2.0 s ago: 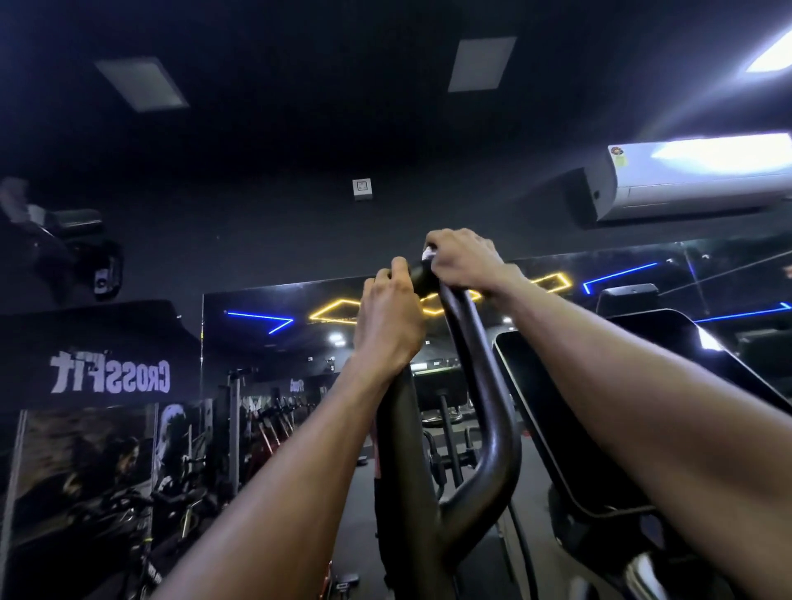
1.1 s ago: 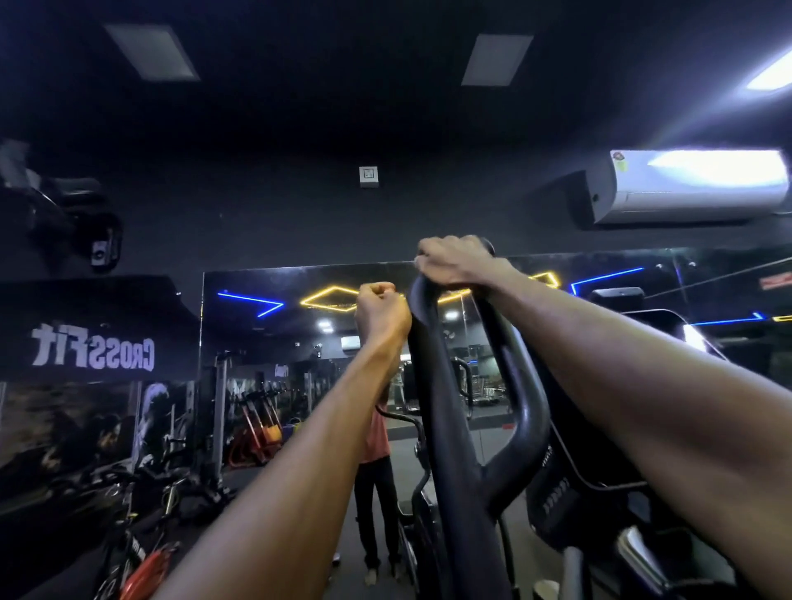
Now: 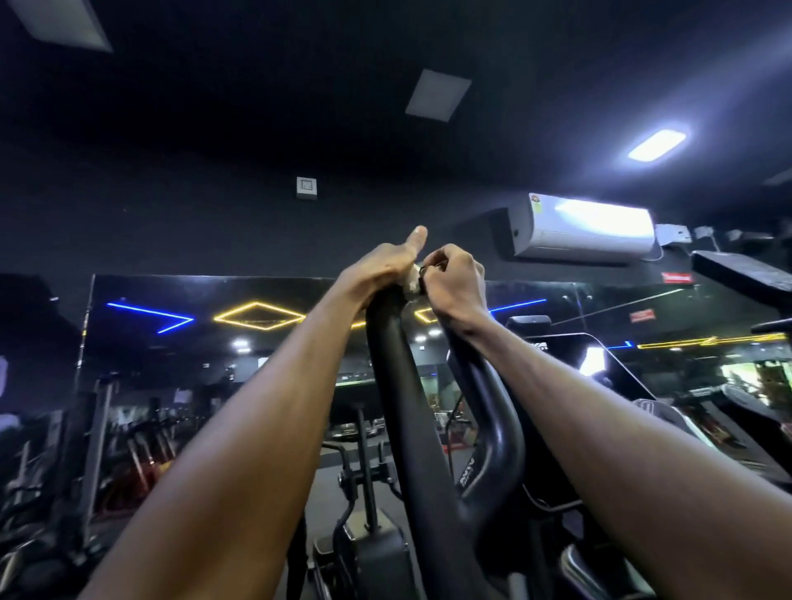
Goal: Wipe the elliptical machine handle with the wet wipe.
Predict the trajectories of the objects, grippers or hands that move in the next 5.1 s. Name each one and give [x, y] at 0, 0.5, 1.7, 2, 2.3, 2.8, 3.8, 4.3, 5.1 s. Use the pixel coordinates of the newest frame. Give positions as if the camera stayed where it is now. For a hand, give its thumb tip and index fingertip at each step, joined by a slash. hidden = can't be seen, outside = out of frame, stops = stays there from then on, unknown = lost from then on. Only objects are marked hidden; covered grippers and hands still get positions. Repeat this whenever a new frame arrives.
white wet wipe: [412, 281] [403, 269] [370, 286] [368, 290] [364, 308] [370, 326] [384, 435] [391, 471] outside
left hand: [422, 238]/[417, 283] [412, 281]/[419, 289] [385, 289]/[412, 309] [376, 298]/[390, 295] [376, 314]/[399, 311] [378, 317]/[420, 336] [392, 427]/[445, 453] [403, 493]/[439, 505] outside
right hand: [433, 267]/[422, 266] [444, 277]/[433, 275] [442, 299]/[441, 288] [444, 316]/[444, 297] [454, 331]/[449, 306] [454, 352]/[449, 313] [472, 396]/[447, 349] [475, 406]/[449, 356] [496, 463]/[476, 399]

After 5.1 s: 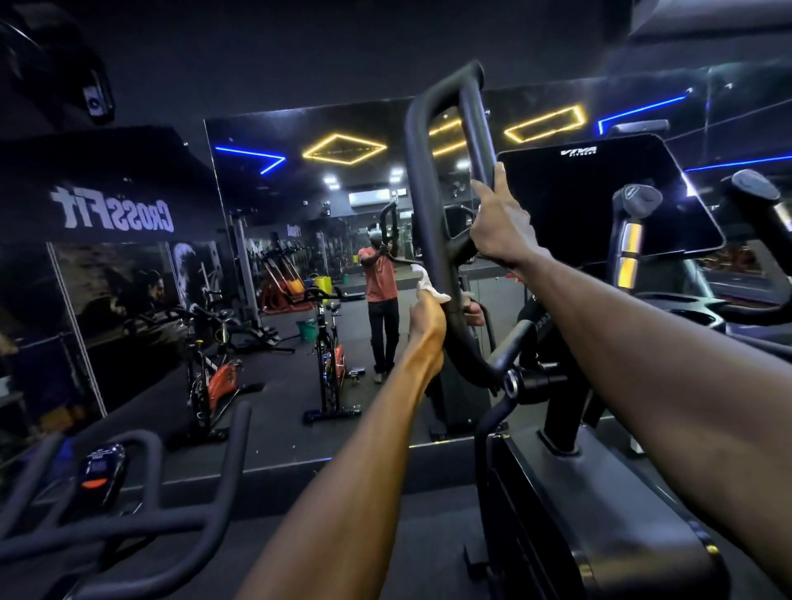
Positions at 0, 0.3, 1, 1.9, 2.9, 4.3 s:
white wet wipe: [428, 285] [419, 278] [428, 284] [448, 272] [430, 214] [426, 286]
left hand: [429, 287]/[471, 306] [409, 280]/[427, 299] [413, 269]/[420, 268] [403, 246]/[425, 254] [413, 254]/[422, 245] [409, 267]/[423, 263]
right hand: [481, 222]/[476, 184] [473, 227]/[477, 211] [446, 301]/[430, 301] [461, 281]/[449, 270] [437, 212]/[437, 219] [441, 287]/[436, 283]

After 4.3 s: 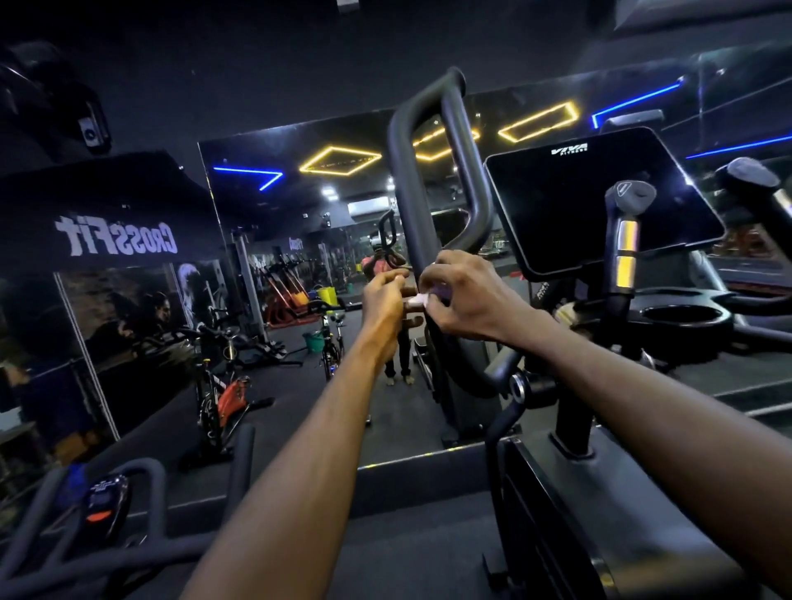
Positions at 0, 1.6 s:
white wet wipe: [417, 301] [495, 382]
left hand: [401, 280]/[415, 275] [415, 289]/[436, 302]
right hand: [432, 301]/[428, 297] [503, 390]/[482, 361]

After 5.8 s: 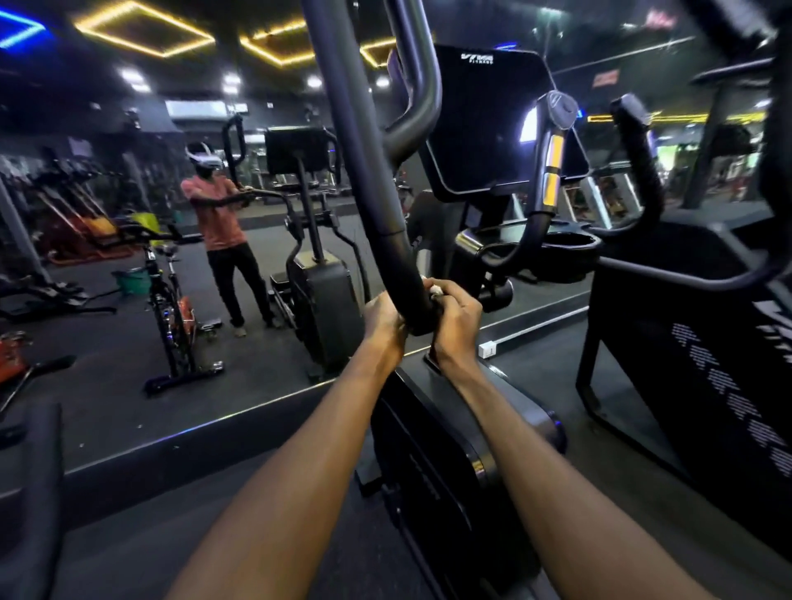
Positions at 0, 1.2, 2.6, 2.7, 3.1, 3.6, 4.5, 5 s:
white wet wipe: [436, 292] [365, 259] [409, 312] [415, 306] [431, 317] [434, 294] [443, 285] [436, 270]
left hand: [391, 294]/[408, 293] [330, 240]/[331, 237] [410, 297]/[425, 299] [416, 310]/[424, 306] [427, 303]/[432, 282] [417, 275]/[439, 277] [425, 270]/[447, 277] [427, 260]/[439, 257]
right hand: [435, 299]/[415, 284] [388, 234]/[386, 243] [430, 230]/[412, 250] [424, 245]/[410, 267] [432, 253]/[427, 268] [468, 296]/[461, 289] [407, 286]/[427, 293] [419, 264]/[425, 271]

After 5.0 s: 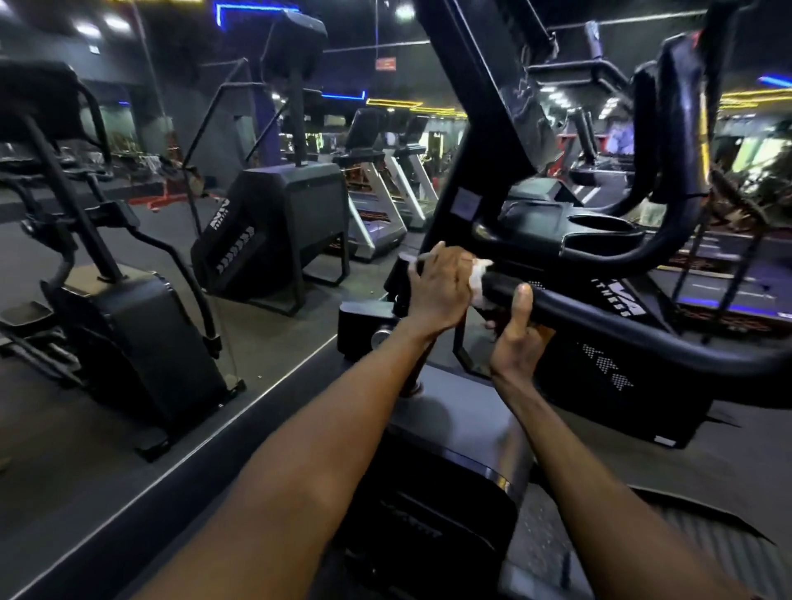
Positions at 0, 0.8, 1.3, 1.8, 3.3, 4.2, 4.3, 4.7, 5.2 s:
white wet wipe: [478, 281] [453, 275] [458, 262] [484, 288] outside hidden outside outside outside
left hand: [467, 270]/[469, 261] [446, 263]/[447, 254] [440, 248]/[458, 254] [468, 273]/[474, 259] outside unknown
right hand: [524, 283]/[509, 289] [501, 270]/[488, 303] [503, 279]/[509, 292] [498, 329]/[499, 324] outside unknown

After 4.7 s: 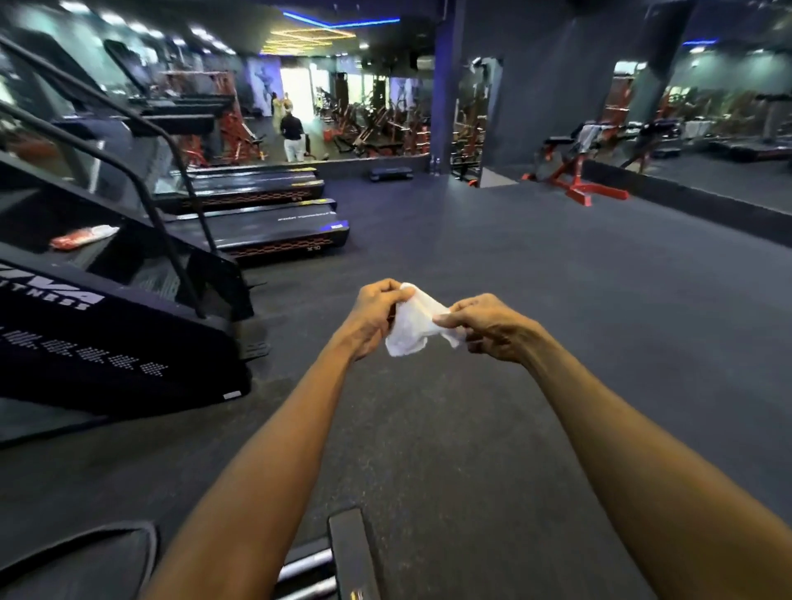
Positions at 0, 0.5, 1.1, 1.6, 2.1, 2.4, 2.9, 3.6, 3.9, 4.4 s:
white wet wipe: [418, 320] [367, 269] [259, 242] [131, 224] outside outside outside outside outside outside
left hand: [410, 294]/[407, 300] [342, 240]/[335, 242] [254, 233]/[237, 226] [111, 214]/[109, 223] outside outside outside outside outside outside
right hand: [433, 320]/[442, 323] [379, 262]/[379, 261] [263, 226]/[259, 221] [136, 212]/[141, 214] outside/[3, 193] outside outside outside outside outside

